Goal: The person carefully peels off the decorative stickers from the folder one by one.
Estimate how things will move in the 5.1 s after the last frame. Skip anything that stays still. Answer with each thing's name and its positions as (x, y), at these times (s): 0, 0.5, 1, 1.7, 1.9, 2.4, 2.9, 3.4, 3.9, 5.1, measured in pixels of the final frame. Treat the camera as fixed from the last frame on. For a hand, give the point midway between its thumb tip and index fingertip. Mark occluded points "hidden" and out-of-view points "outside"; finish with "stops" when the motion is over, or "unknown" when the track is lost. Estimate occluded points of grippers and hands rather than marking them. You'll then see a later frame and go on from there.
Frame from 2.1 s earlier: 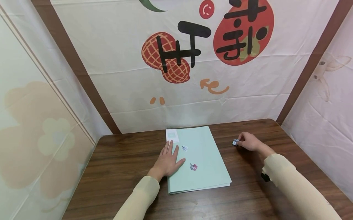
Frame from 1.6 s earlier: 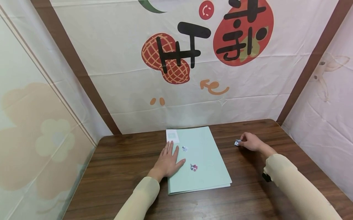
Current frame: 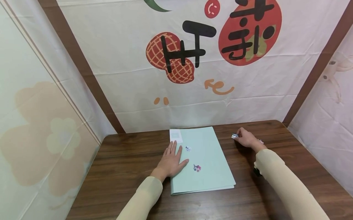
right hand: (229, 136) (229, 135) (228, 136) (224, 135) (217, 134) (196, 139) (183, 146) (181, 147) stops

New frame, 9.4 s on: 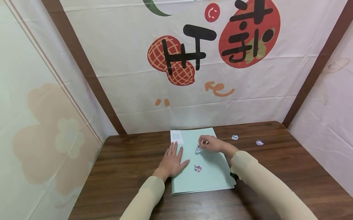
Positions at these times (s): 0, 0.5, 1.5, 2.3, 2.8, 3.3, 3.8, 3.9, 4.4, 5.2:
white and lilac sticker: (198, 149) (212, 148) (234, 150) stops
right hand: (193, 145) (207, 144) (229, 148) (231, 149) (230, 148) (228, 149) (226, 150) (226, 150) (213, 150) (190, 162)

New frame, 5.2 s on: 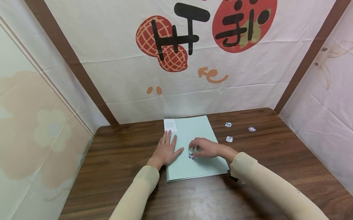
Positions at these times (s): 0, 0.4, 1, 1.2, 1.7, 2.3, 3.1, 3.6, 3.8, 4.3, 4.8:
pink and purple sticker: (191, 156) (191, 156) (191, 156) (191, 156) (191, 156) (192, 156) (192, 155) (192, 154) (195, 154) (210, 152) (227, 153)
right hand: (184, 152) (181, 153) (183, 154) (183, 154) (182, 153) (183, 152) (184, 150) (185, 149) (187, 148) (203, 148) (222, 150)

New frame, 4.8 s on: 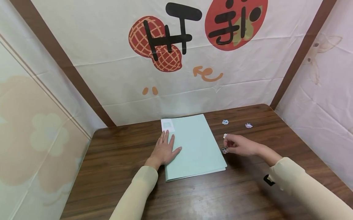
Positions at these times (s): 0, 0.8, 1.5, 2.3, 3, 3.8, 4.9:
pink and purple sticker: (224, 150) (235, 153) (234, 153) (234, 153) hidden hidden hidden
right hand: (219, 148) (228, 151) (228, 150) (228, 151) (214, 145) (186, 141) (187, 140)

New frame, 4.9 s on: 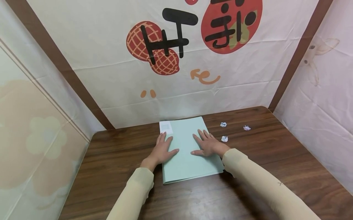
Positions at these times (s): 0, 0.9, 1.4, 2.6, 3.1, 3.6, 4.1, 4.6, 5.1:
left hand: (168, 143) (157, 138) (157, 141) (158, 139) (158, 142) (161, 138) (160, 137) (163, 136) (166, 125)

